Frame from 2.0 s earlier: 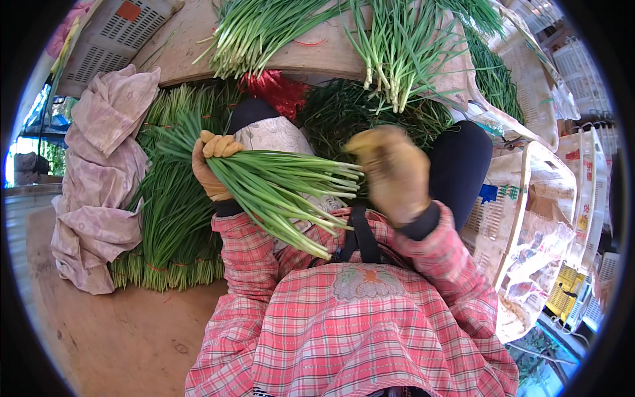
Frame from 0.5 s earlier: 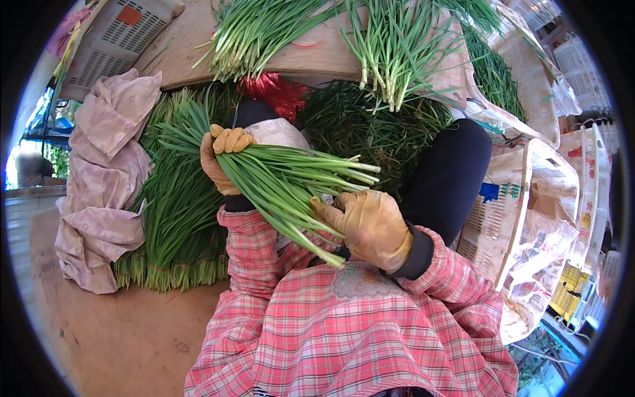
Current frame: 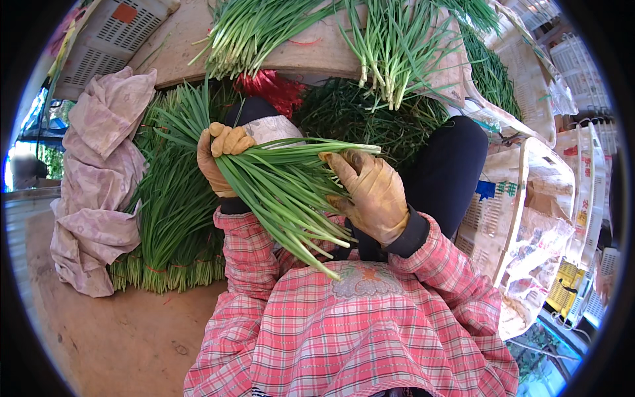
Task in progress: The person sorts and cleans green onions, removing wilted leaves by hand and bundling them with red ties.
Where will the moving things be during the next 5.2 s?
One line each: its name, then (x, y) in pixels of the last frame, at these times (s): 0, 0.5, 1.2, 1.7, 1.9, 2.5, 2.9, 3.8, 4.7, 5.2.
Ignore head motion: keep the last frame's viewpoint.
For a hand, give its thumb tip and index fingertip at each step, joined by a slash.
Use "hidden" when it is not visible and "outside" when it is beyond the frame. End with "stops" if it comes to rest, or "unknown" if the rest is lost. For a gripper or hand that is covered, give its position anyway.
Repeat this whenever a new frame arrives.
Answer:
thick bunch of green onions: (266, 181) (263, 182) (260, 179) (261, 172) (257, 176) (255, 176) (257, 175) (246, 199) (248, 203) (237, 204)
left hand: (210, 130)/(210, 147) (207, 131)/(207, 148) (191, 143)/(199, 153) (196, 146)/(204, 158) (192, 149)/(198, 162) (182, 151)/(186, 162) (186, 148)/(188, 148) (170, 157)/(176, 169) (174, 149)/(175, 173) (153, 166)/(159, 183)
right hand: (336, 199)/(326, 154) (341, 179)/(343, 173) (324, 180)/(321, 174) (322, 164)/(323, 162) (343, 240)/(339, 230) (343, 167)/(351, 149) (332, 186)/(328, 177) (318, 185)/(317, 169) (341, 176)/(340, 169) (394, 167)/(397, 153)

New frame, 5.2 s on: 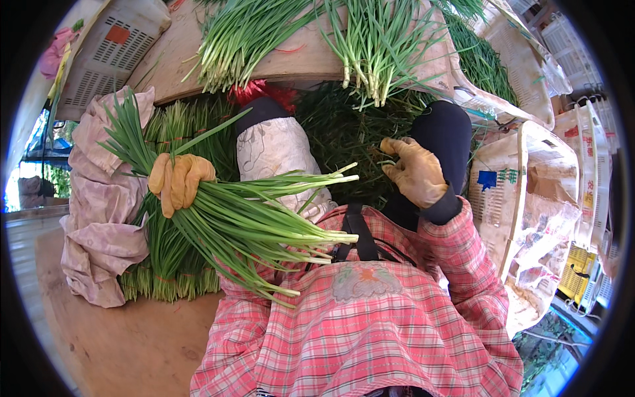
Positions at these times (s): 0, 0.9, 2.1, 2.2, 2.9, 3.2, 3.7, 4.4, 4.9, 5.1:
thick bunch of green onions: (233, 208) (217, 203) (182, 115) (219, 71) (362, 89) (341, 90) (316, 111) (303, 119) (286, 125) (288, 126)
left hand: (153, 177)/(159, 192) (138, 189)/(145, 198) (190, 96)/(201, 70) (235, 61)/(249, 35) (261, 166)/(271, 139) (331, 199)/(331, 177) (310, 198)/(332, 177) (305, 206)/(320, 186) (301, 205)/(306, 189) (303, 210)/(308, 192)
right hand: (386, 163)/(388, 148) (369, 160)/(368, 138) (260, 193)/(250, 97) (264, 189)/(252, 128) (349, 127)/(323, 103) (315, 148)/(306, 124) (312, 178)/(307, 152) (308, 190)/(308, 175) (317, 179)/(319, 176) (318, 161)/(315, 147)

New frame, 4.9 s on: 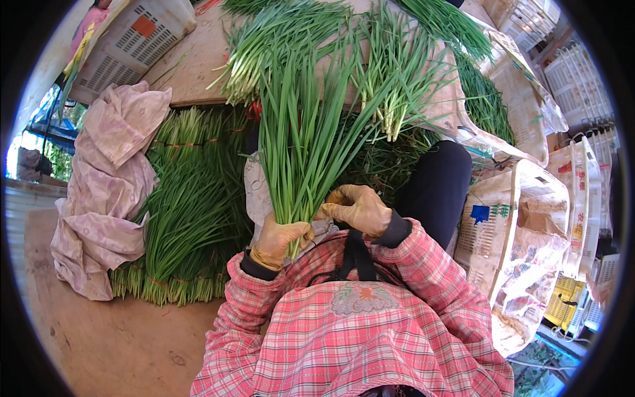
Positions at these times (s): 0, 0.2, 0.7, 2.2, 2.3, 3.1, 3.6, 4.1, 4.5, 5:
thick bunch of green onions: (303, 149) (304, 150) (300, 157) (306, 164) (306, 164) (306, 176) (295, 194) (271, 183) (270, 193) outside
left hand: (310, 226)/(314, 211) (310, 231)/(315, 214) (301, 233)/(307, 212) (234, 216)/(235, 182) (233, 217)/(236, 182) (223, 213)/(245, 189) (224, 217)/(236, 197) (198, 217)/(200, 193) (174, 213)/(188, 191) (180, 15)/outside
right hand: (327, 203)/(327, 200) (332, 186)/(330, 173) (340, 164)/(338, 160) (314, 228)/(316, 209) (306, 232)/(309, 212) (354, 219)/(338, 223) (323, 207)/(317, 199) (388, 248)/(390, 239) (359, 217)/(357, 180) (422, 174)/(406, 188)

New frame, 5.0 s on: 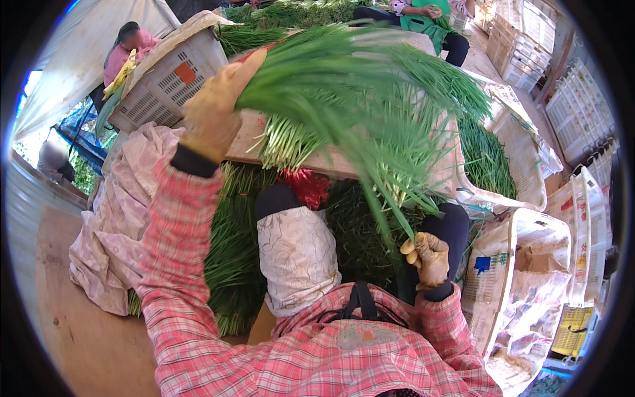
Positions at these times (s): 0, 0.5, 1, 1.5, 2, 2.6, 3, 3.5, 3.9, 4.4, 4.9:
thick bunch of green onions: (332, 84) (311, 108) (312, 109) (300, 99) hidden hidden hidden hidden hidden hidden hidden
loose bunch of green onions: (405, 154) (405, 154) (405, 154) (405, 154) (405, 154) (405, 154) (405, 154) (405, 154) (405, 154) (413, 167) (425, 160)
left hand: (235, 92)/(260, 54) (280, 132)/(269, 115) (294, 141)/(269, 118) (268, 131)/(282, 148) (455, 317)/(453, 316) (476, 315)/(478, 314) (473, 327)/(480, 325) (485, 316)/(498, 312) (382, 172)/(373, 167) (385, 220)/(391, 205) (329, 163)/(327, 134)
right hand: (421, 233)/(408, 245) (384, 264)/(378, 267) (343, 236)/(339, 224) (351, 217)/(346, 216) (365, 228)/(360, 231) (394, 229)/(388, 231) (407, 223)/(402, 223) (421, 218)/(416, 223) (418, 202)/(414, 205) (398, 207)/(393, 217) (405, 191)/(401, 191)

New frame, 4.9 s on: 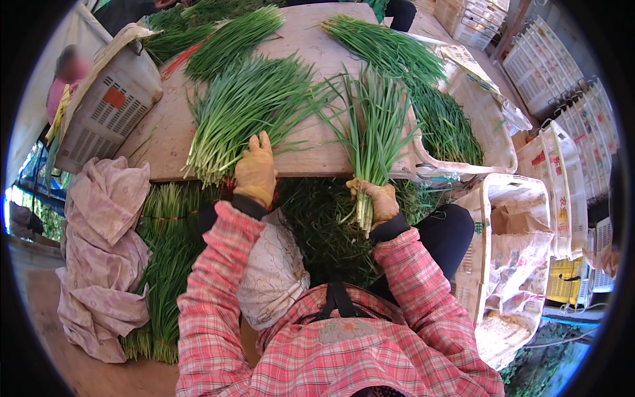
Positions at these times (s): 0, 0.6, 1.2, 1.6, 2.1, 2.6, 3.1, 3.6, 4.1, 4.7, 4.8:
loose bunch of green onions: (375, 144) (377, 150) (376, 150) (389, 150) (399, 163) (350, 190) (395, 142) (307, 63) (238, 193) (223, 216) (215, 221)
left hand: (271, 164)/(262, 134) (259, 155)/(264, 123) (245, 132)/(245, 124) (263, 143)/(257, 121) (317, 201)/(318, 186) (355, 228)/(358, 220) (382, 214)/(376, 179) (362, 86)/(350, 63) (176, 165)/(187, 148) (155, 203)/(163, 189) (150, 203)/(159, 193)
right hand: (358, 182)/(353, 181) (362, 194)/(359, 192) (360, 195)/(358, 192) (370, 195)/(370, 187) (380, 219)/(380, 199) (347, 255)/(351, 244) (369, 172)/(370, 153) (319, 125)/(332, 90) (333, 244)/(340, 191) (412, 191)/(401, 200) (417, 186)/(405, 194)

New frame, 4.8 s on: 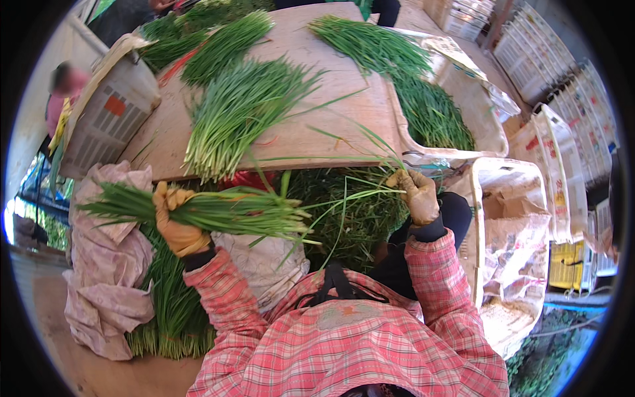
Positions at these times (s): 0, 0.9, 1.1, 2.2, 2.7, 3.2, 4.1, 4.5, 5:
loose bunch of green onions: (213, 210) (253, 176) (261, 170) (255, 189) (254, 198) (243, 210) (230, 231) (229, 241) (233, 255)
left hand: (154, 196)/(162, 187) (260, 156)/(278, 142) (273, 154)/(288, 139) (251, 160)/(271, 152) (228, 159)/(261, 133) (213, 169)/(227, 171) (167, 213)/(169, 201) (171, 225)/(173, 213) (180, 226)/(187, 216)
right hand: (401, 171)/(391, 179) (351, 177)/(350, 162) (331, 190)/(330, 174) (343, 168)/(336, 158) (333, 224)/(331, 218) (340, 222)/(338, 225) (364, 186)/(356, 195) (423, 166)/(414, 169) (351, 197)/(352, 195)

